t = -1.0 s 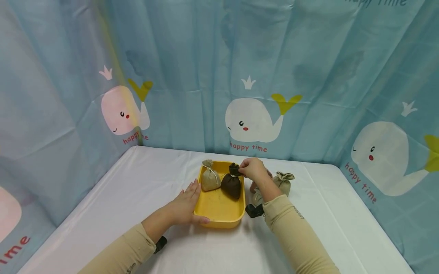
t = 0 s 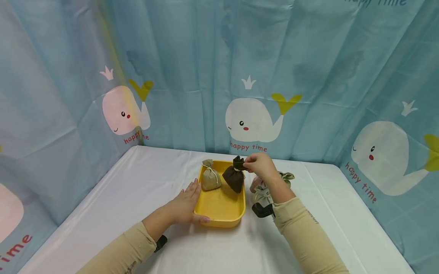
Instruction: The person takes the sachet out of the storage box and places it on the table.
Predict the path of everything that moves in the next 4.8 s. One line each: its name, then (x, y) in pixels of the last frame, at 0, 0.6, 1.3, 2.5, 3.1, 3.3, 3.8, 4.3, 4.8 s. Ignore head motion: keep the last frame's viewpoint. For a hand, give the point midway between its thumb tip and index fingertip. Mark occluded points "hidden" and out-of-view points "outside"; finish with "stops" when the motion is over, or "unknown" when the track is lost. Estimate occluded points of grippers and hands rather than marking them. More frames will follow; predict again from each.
dark brown drawstring sachet: (235, 177) (249, 171) (271, 172) (287, 189) (284, 198) stops
right hand: (240, 165) (256, 158) (281, 159) (296, 176) (287, 185) (288, 186) (290, 183) (288, 179) (282, 172)

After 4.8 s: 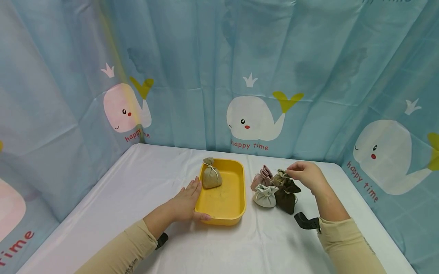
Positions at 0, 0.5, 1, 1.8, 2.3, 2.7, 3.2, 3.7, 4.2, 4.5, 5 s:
beige drawstring sachet: (212, 176) (212, 176) (212, 176) (212, 176) (212, 176) (212, 176) (211, 177) (212, 178) (217, 177) (219, 177) (225, 174)
right hand: (283, 171) (264, 166) (241, 163) (216, 161) (209, 158) (206, 160) (207, 164) (209, 167) (215, 165) (217, 165) (226, 161)

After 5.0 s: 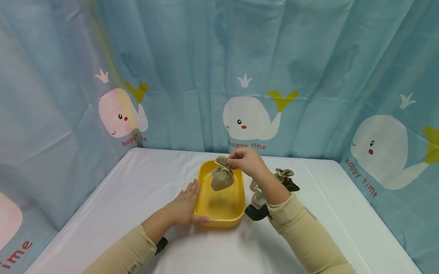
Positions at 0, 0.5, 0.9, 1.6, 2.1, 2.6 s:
beige drawstring sachet: (222, 176) (240, 176) (260, 179) (281, 195) (277, 211) (277, 211)
right hand: (223, 163) (243, 162) (265, 164) (287, 182) (279, 197) (279, 197)

